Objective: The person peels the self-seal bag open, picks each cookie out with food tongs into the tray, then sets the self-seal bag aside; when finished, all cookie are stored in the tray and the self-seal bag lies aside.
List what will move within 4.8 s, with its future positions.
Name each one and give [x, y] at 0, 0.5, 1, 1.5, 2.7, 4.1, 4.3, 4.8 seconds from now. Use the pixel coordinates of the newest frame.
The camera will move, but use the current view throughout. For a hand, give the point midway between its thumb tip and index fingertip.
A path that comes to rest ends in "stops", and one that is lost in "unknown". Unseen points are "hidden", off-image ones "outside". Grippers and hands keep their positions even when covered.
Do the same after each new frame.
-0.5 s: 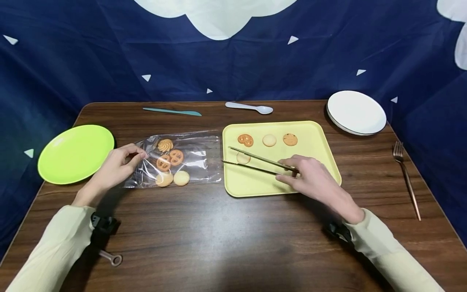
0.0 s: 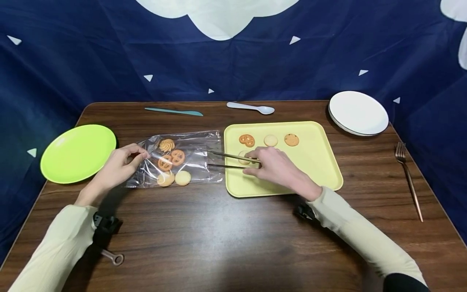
metal food tongs: [226, 160] [207, 158] [204, 156] [217, 158] [298, 168] [285, 167] [263, 164] [227, 160]
pretzel-shaped cookie: [177, 157] [177, 157] [178, 155] [187, 155] [266, 155] stops
right hand: [238, 165] [217, 163] [216, 160] [227, 162] [307, 178] [296, 174] [274, 169] [240, 162]

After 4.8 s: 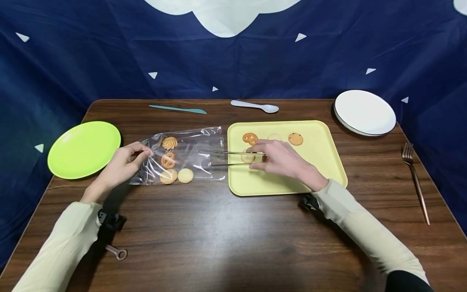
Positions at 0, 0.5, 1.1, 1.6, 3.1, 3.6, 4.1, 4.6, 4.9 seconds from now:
metal food tongs: [230, 159] [218, 166] [217, 165] [218, 167] [330, 168] [308, 161] [251, 157] [217, 150] [201, 145]
pale round cookie: [185, 175] [185, 175] [185, 171] [187, 170] [294, 156] stops
right hand: [242, 161] [231, 165] [227, 165] [230, 168] [340, 176] [317, 169] [260, 162] [230, 156] [218, 152]

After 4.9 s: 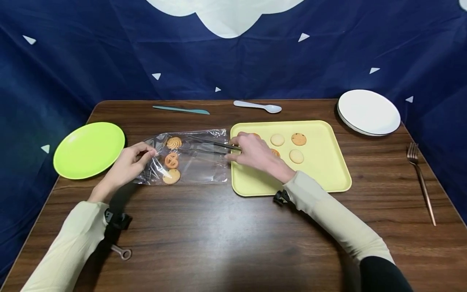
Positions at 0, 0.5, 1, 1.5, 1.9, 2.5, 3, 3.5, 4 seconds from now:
metal food tongs: [204, 145] [201, 146] [211, 147] [256, 159] [287, 178] [295, 179] [259, 158] [219, 157] [201, 156]
swirl cookie: [174, 144] [174, 143] [185, 145] [219, 152] [247, 174] [253, 177] stops
right hand: [221, 152] [208, 151] [221, 153] [266, 163] [296, 181] [305, 184] [269, 163] [232, 158] [211, 156]

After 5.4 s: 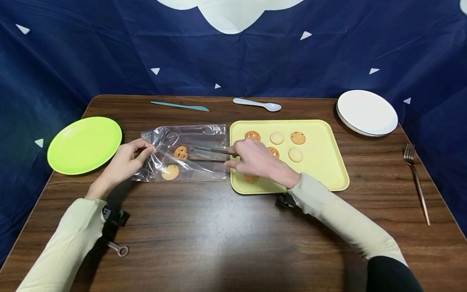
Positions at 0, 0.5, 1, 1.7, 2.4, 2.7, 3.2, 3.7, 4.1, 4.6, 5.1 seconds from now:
metal food tongs: [209, 155] [235, 157] [283, 166] [314, 186] [315, 186] [302, 178] [250, 160] [220, 160] [205, 163] [205, 164] [239, 162]
pretzel-shaped cookie: [182, 153] [204, 152] [246, 156] [276, 172] stops
golden chocolate chip cookie: [170, 172] [170, 172] [170, 172] [170, 172] [170, 172] [170, 172] [170, 172] [170, 172] [170, 172] [173, 170] [203, 160]
right hand: [222, 163] [245, 161] [292, 173] [324, 195] [325, 196] [311, 187] [259, 166] [232, 162] [217, 163] [216, 164] [251, 163]

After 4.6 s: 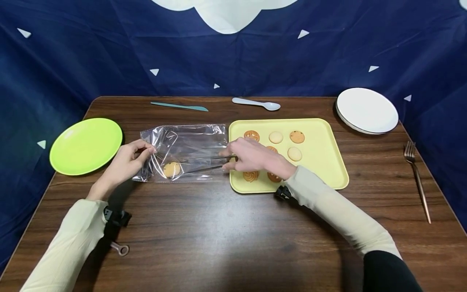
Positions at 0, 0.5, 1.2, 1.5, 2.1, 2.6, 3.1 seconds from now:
metal food tongs: [204, 164] [237, 161] [316, 173] [344, 184] [354, 188] [365, 171] [370, 166]
golden chocolate chip cookie: [172, 170] [202, 160] [274, 161] [298, 167] [309, 168] stops
right hand: [215, 163] [249, 163] [328, 181] [353, 193] [365, 197] [379, 187] [378, 181]

